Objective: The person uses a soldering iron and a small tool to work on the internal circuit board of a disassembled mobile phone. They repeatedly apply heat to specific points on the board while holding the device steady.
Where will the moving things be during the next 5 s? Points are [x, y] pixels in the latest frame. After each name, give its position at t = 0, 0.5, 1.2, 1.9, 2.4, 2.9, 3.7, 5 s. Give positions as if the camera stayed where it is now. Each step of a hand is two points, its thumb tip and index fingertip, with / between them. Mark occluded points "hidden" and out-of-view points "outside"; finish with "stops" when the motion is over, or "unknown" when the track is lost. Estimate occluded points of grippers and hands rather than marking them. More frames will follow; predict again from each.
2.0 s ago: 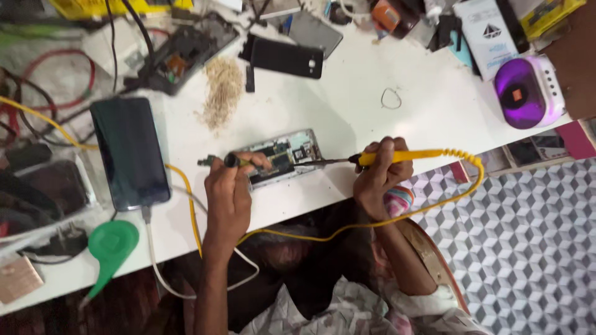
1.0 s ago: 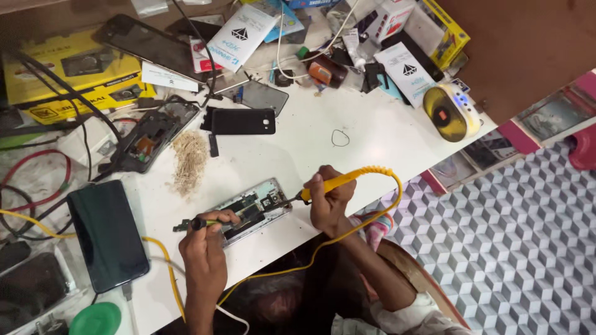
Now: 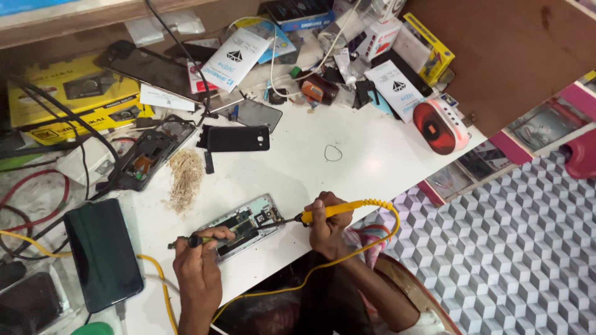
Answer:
yellow soldering iron: [322, 213] [326, 213] [329, 216] [329, 216] [330, 219] [335, 202] [326, 207] [317, 211]
left hand: [209, 240]/[221, 240] [212, 241]/[226, 235] [212, 237]/[226, 231] [216, 242]/[229, 231] [215, 242]/[228, 233] stops
right hand: [319, 200]/[310, 212] [324, 200]/[316, 211] [325, 203]/[318, 213] [327, 202]/[320, 214] [328, 203]/[323, 216] [339, 190]/[332, 201] [327, 193]/[321, 201] [317, 197]/[313, 211]

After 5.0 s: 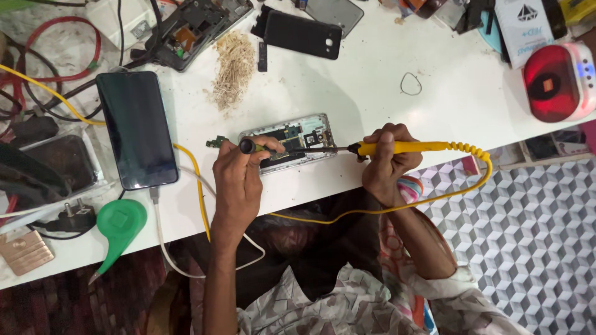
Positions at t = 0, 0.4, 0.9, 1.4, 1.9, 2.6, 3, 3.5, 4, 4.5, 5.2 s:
yellow soldering iron: [382, 148] [373, 142] [362, 128] [377, 145] [367, 140] [370, 125] [376, 130] [391, 144] [384, 154] stops
right hand: [390, 132]/[375, 146] [363, 124]/[356, 140] [336, 126]/[342, 138] [351, 129]/[356, 150] [340, 132]/[353, 154] [349, 116]/[348, 135] [376, 118]/[362, 136] [410, 128]/[394, 140] [395, 136]/[379, 144] stops

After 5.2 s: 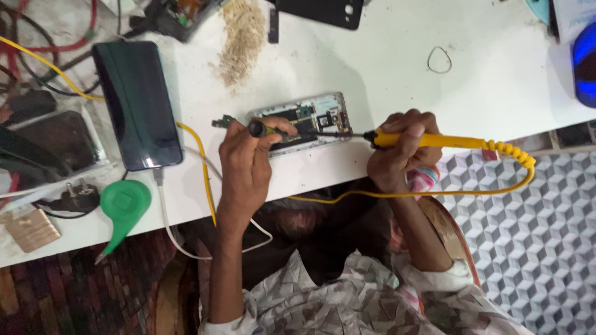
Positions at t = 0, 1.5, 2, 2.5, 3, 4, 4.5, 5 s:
small black and green screwdriver: [268, 130] [266, 135] [265, 135] [257, 130] [264, 142] [257, 134] [244, 135] [251, 124]
phone circuit board: [300, 121] [300, 121] [300, 121] [300, 121] [290, 124] [287, 123] [294, 122] [283, 123]
left hand: [266, 132]/[284, 134] [268, 134]/[281, 137] [266, 136]/[278, 141] [254, 134]/[267, 133] [265, 144]/[284, 144] [257, 133]/[272, 117] [249, 131]/[269, 128] [263, 120]/[278, 113]
right hand: [421, 125]/[398, 132] [418, 126]/[396, 132] [415, 128]/[392, 136] [422, 130]/[401, 138] [425, 125]/[401, 129] [412, 124]/[391, 130] [420, 127]/[400, 126] [399, 137]/[391, 123]

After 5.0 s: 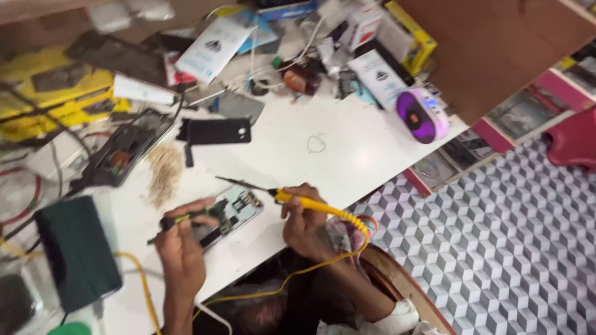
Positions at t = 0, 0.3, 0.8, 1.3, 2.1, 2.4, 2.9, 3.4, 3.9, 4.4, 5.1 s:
yellow soldering iron: [298, 200] [298, 191] [302, 195] [301, 195] [319, 195] [313, 197] [299, 206] [307, 192] [296, 194] stops
small black and green screwdriver: [181, 218] [190, 215] [178, 220] [160, 225] [175, 215] [177, 214] [179, 210] [184, 211] [191, 212] [156, 217] [185, 215]
left hand: [189, 212]/[201, 204] [196, 214]/[206, 206] [182, 215]/[191, 211] [163, 226]/[173, 217] [173, 214]/[189, 205] [177, 211]/[190, 204] [180, 210]/[193, 201] [184, 210]/[196, 200] [194, 209]/[205, 203] [155, 216]/[171, 209] [182, 213]/[197, 208]
right hand: [295, 193]/[288, 186] [292, 188]/[286, 183] [296, 188]/[290, 184] [302, 186]/[292, 195] [320, 180]/[313, 193] [316, 183]/[307, 192] [298, 194]/[291, 203] [311, 178]/[300, 188] [295, 179]/[289, 191] [301, 178]/[295, 190] [297, 176]/[291, 186]

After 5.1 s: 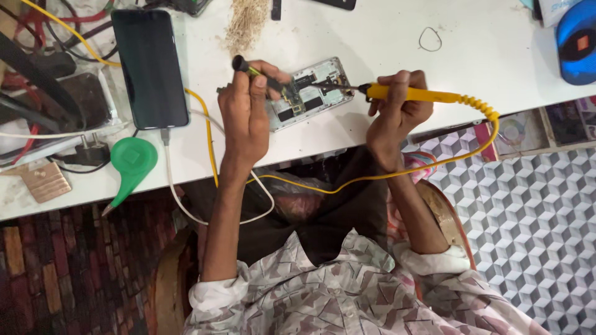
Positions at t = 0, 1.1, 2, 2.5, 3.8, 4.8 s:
yellow soldering iron: [394, 93] [392, 97] [395, 98] [376, 71] [399, 92] [396, 92]
small black and green screwdriver: [260, 76] [264, 69] [268, 72] stops
left hand: [260, 72]/[273, 74] [270, 71]/[278, 74] [272, 73]/[280, 74] [274, 76]/[285, 70] [272, 73]/[280, 71] [267, 80]/[282, 72]
right hand: [405, 74]/[386, 86] [405, 76]/[388, 92] [413, 78]/[388, 93] [360, 44]/[357, 73] [415, 74]/[394, 89] [410, 72]/[388, 87]

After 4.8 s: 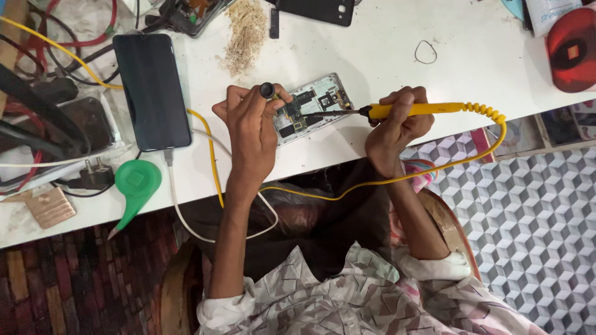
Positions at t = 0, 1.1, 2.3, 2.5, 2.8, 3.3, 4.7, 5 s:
yellow soldering iron: [396, 111] [371, 79] [356, 63] [361, 72] [367, 86] [366, 84] [370, 106] [372, 117]
small black and green screwdriver: [273, 96] [269, 97] [280, 106] [279, 101] [258, 107] [268, 130] [265, 83] [261, 82]
opened white phone chassis: [308, 109] [308, 109] [308, 109] [308, 109] [308, 109] [308, 109] [303, 123] [303, 123]
left hand: [270, 101]/[285, 94] [276, 97]/[284, 100] [276, 111]/[288, 101] [276, 110]/[289, 100] [259, 107]/[270, 108] [267, 143]/[280, 129] [263, 85]/[276, 77] [260, 78]/[273, 73]
right hand: [409, 92]/[388, 105] [353, 63]/[356, 92] [323, 56]/[337, 87] [330, 63]/[342, 95] [343, 67]/[345, 100] [348, 62]/[352, 99] [354, 87]/[346, 106] [356, 101]/[348, 115]

